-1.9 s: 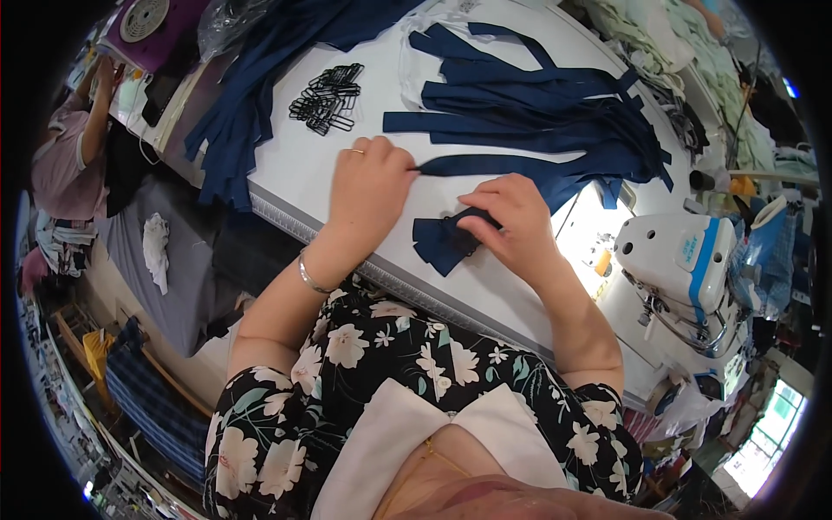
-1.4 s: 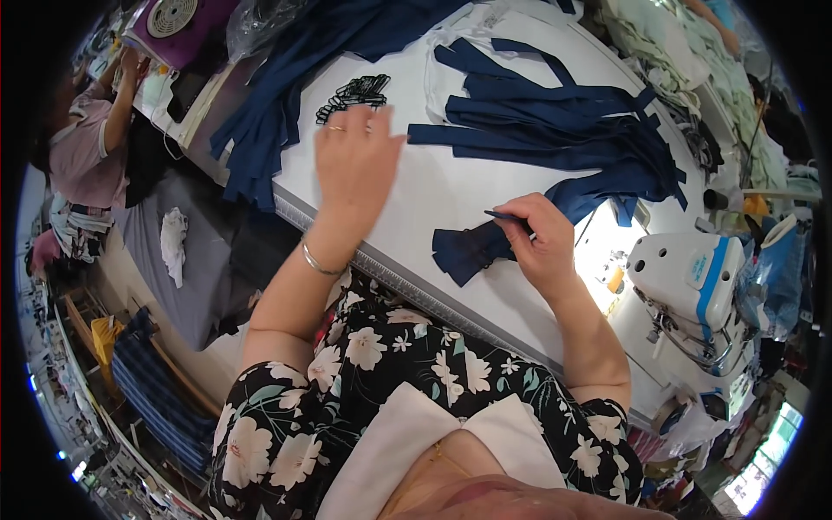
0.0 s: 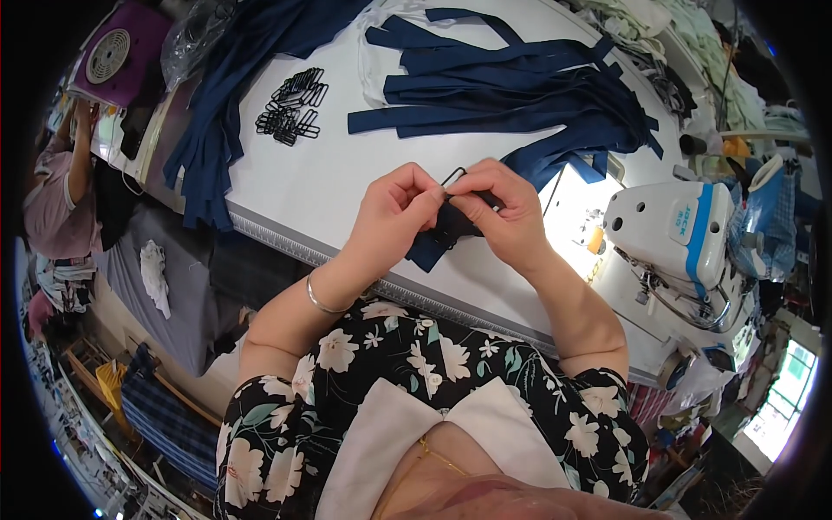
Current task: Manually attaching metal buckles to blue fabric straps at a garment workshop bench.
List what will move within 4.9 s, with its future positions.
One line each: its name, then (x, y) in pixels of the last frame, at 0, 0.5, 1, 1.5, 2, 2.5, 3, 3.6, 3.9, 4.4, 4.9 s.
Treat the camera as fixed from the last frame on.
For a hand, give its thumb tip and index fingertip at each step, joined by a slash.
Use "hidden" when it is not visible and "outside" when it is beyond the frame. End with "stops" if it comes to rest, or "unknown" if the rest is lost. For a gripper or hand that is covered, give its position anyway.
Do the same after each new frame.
navy blue fabric strap: (520, 164) (473, 152) (478, 156) (464, 204) (443, 212) (454, 206) (421, 218) (427, 213) stops
navy blue fabric strap: (462, 114) (462, 114) (462, 114) (462, 114) (462, 114) (462, 114) (468, 114) (518, 158) (515, 160) (511, 152) (529, 162)
black metal buckle: (454, 178) (458, 178) (451, 193) (444, 197) (437, 202) (431, 206) (427, 208) stops
left hand: (442, 192)/(438, 203) (436, 200)/(436, 201) (443, 203)/(435, 210) (441, 205)/(437, 217) (400, 197)/(393, 197) (420, 207)/(415, 200) (360, 135)/(361, 124) (337, 145)/(334, 124) (311, 134)/(309, 123) (312, 129)/(315, 117) (323, 129)/(334, 108)
right hand: (455, 203)/(450, 189) (459, 190)/(463, 173) (456, 199)/(455, 179) (437, 231)/(442, 186) (441, 228)/(439, 199) (438, 229)/(448, 189) (439, 232)/(448, 199) (452, 204)/(456, 191) (450, 207)/(452, 196) (452, 194)/(451, 186) (462, 201)/(466, 189)

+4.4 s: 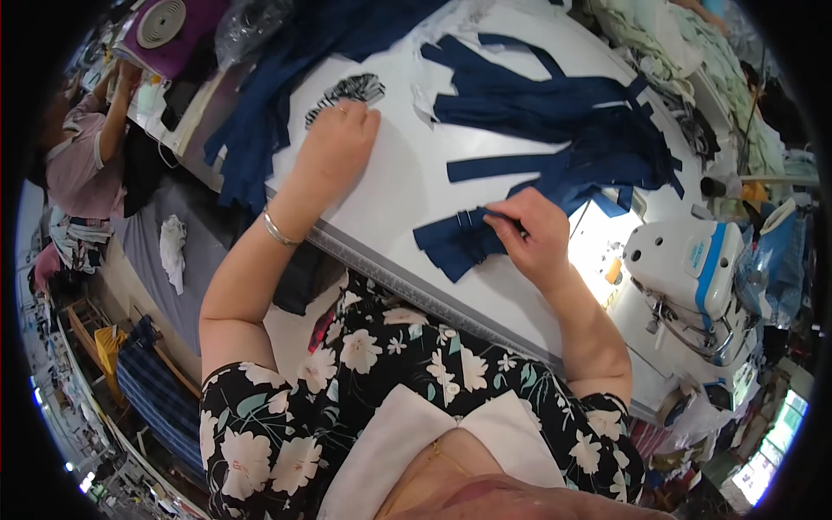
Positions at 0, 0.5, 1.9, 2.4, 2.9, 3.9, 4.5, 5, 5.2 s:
navy blue fabric strap: (549, 186) (565, 197) (526, 219) (501, 221) (493, 236) (484, 231) stops
navy blue fabric strap: (526, 164) (526, 164) (526, 164) (526, 164) (526, 164) (560, 187) (556, 187) (565, 194) (570, 193)
black metal buckle: hidden (392, 127) (494, 205) (493, 210) (474, 232) hidden (465, 225) (465, 225) hidden
black metal buckle: hidden hidden (369, 126) (369, 126) (369, 126) (369, 126) (416, 158) (459, 190) (476, 204)
left hand: (366, 136)/(371, 126) (381, 138)/(394, 121) (480, 217)/(475, 194) (482, 220)/(481, 200) (467, 238)/(464, 211) (468, 219)/(477, 204) (372, 143)/(375, 131) (410, 157)/(422, 144) (465, 195)/(460, 165)
right hand: (492, 218)/(493, 210) (500, 225)/(506, 215) (500, 218)/(506, 211) (499, 213)/(505, 197) (470, 255)/(479, 219) (494, 223)/(498, 214) (498, 218)/(500, 210) (502, 216)/(503, 206) (507, 207)/(506, 200)

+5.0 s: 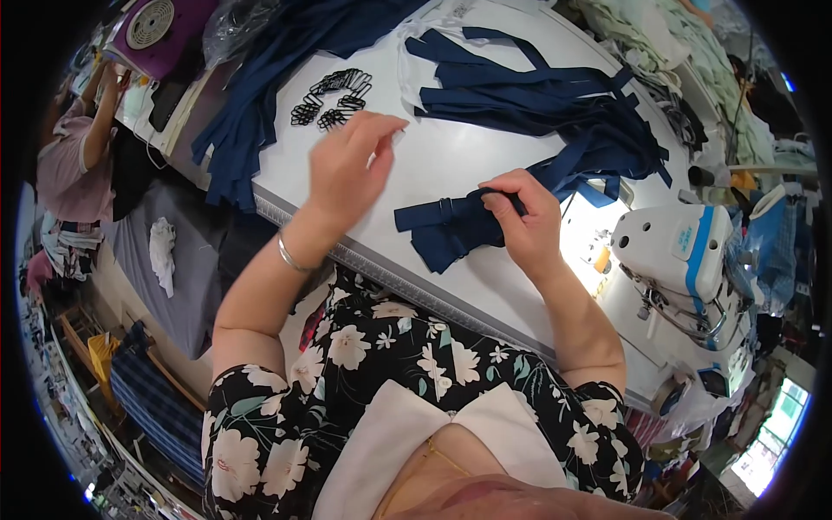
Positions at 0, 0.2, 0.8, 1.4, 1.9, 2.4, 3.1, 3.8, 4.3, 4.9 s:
navy blue fabric strap: (546, 173) (550, 172) (541, 176) (534, 176) (478, 202) (481, 206) (486, 211) (465, 205) stops
navy blue fabric strap: hidden hidden hidden (498, 116) (498, 116) (498, 116) (498, 116) (514, 134) (534, 163) (516, 178)
black metal buckle: (438, 174) (455, 187) (474, 193) (474, 199) (486, 181) hidden hidden (443, 212) stops
left hand: (388, 144)/(399, 130) (444, 180)/(438, 149) (466, 190)/(458, 154) (463, 193)/(463, 205) (456, 201)/(451, 203) (464, 211)/(460, 207) (462, 207)/(457, 220) (445, 165)/(449, 159) (467, 211)/(473, 189) (463, 193)/(466, 180)
right hand: (484, 199)/(484, 189) (487, 190)/(487, 183) (475, 206)/(472, 188) (478, 210)/(481, 200) (484, 200)/(492, 192) (484, 199)/(485, 183) (461, 231)/(475, 191) (486, 195)/(490, 185) (485, 210)/(487, 199) (479, 218)/(476, 199)

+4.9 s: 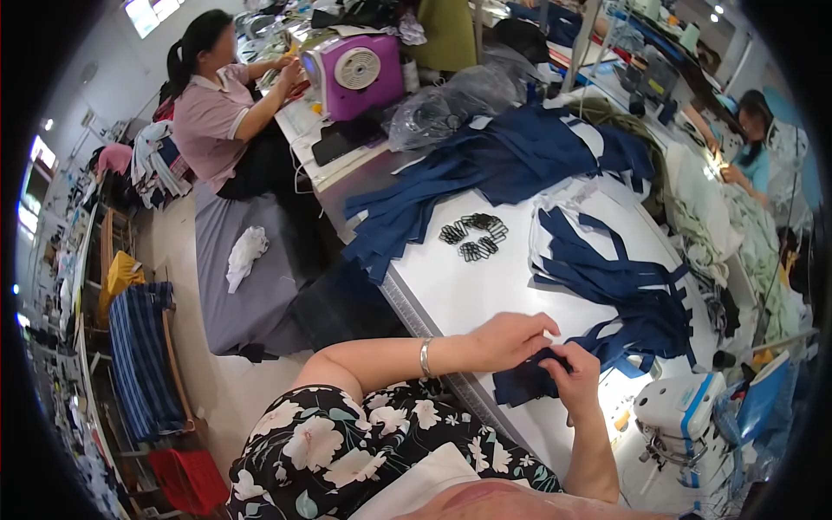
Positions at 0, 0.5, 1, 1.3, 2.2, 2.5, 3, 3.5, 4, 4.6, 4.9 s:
navy blue fabric strap: (585, 342) (595, 334) (599, 328) (604, 330) (551, 353) (554, 357) (550, 361) (556, 352) (536, 347) stops
navy blue fabric strap: hidden hidden hidden hidden (595, 294) (595, 294) (595, 294) (595, 294) (596, 292) (610, 323) (608, 331)
black metal buckle: hidden hidden (547, 335) (557, 336) (553, 340) (563, 343) (551, 345) (539, 346) (527, 346) stops
white fabric tie with tag: (541, 218) (541, 218) (541, 218) (541, 218) (541, 218) (541, 218) (541, 218) (541, 218) (541, 218) (528, 246) (544, 215)
left hand: (545, 342)/(550, 334) (485, 257)/(489, 251) (540, 329)/(542, 331) (550, 335)/(554, 336) (539, 345)/(547, 330) (543, 348)/(554, 339) (545, 348)/(550, 334) (534, 346)/(539, 324) (531, 275)/(537, 267) (527, 324)/(545, 316) (525, 255)/(543, 256)
right hand: (547, 364)/(550, 350) (553, 356)/(553, 353) (566, 344)/(566, 340) (564, 344)/(564, 340) (554, 353)/(558, 346) (557, 350)/(564, 337) (550, 351)/(554, 345) (538, 364)/(556, 338) (528, 369)/(540, 352) (554, 351)/(559, 343) (566, 344)/(569, 336)

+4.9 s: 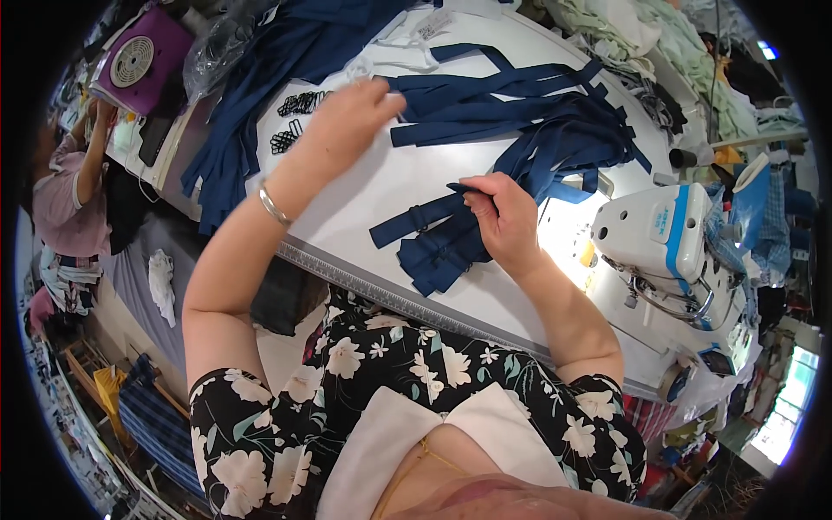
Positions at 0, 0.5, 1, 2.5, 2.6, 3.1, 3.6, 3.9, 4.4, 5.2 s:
navy blue fabric strap: (515, 159) (510, 159) (510, 160) (516, 162) (516, 161) (517, 160) (513, 160) (510, 162) (501, 169) (448, 192)
left hand: (370, 113)/(392, 104) (325, 134)/(325, 113) (325, 147)/(329, 133) (439, 188)/(448, 196) (439, 186)/(447, 198) (442, 192)/(449, 202) (440, 204)/(438, 201) (439, 206)/(440, 198) (440, 210)/(444, 208) (413, 188)/(414, 178)
right hand: (467, 194)/(465, 183) (459, 199)/(458, 190) (460, 201)/(457, 193) (465, 192)/(463, 189) (467, 190)/(464, 187) (458, 205)/(453, 187) (456, 207)/(461, 198) (456, 203)/(469, 195) (447, 221)/(450, 197) (448, 247)/(443, 219)

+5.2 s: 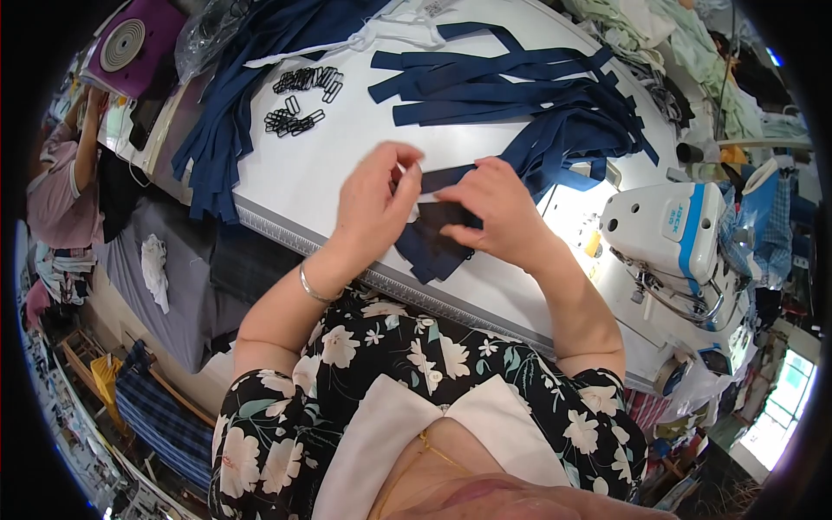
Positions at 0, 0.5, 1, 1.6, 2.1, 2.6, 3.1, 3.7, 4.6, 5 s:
navy blue fabric strap: (452, 175) (453, 156) stops
navy blue fabric strap: (480, 110) (491, 118) (479, 189) (492, 198) (467, 190) (512, 150) (513, 145) (519, 141) (512, 145) (516, 149)
left hand: (416, 171)/(417, 161) (404, 137)/(405, 127) (433, 202)/(444, 194) (436, 200)/(442, 177) (416, 186)/(431, 176) (319, 129)/(321, 121) (340, 115)/(346, 105) (467, 177)/(474, 167) (437, 174)/(444, 169) (452, 177)/(458, 174)
right hand: (452, 233)/(447, 204) (454, 197)/(458, 177) (452, 214)/(463, 180) (461, 200)/(465, 197) (471, 194)/(453, 170) (481, 188)/(477, 188) (486, 174)/(486, 174) (476, 192)/(481, 185) (474, 174)/(474, 166) (469, 183)/(468, 175)

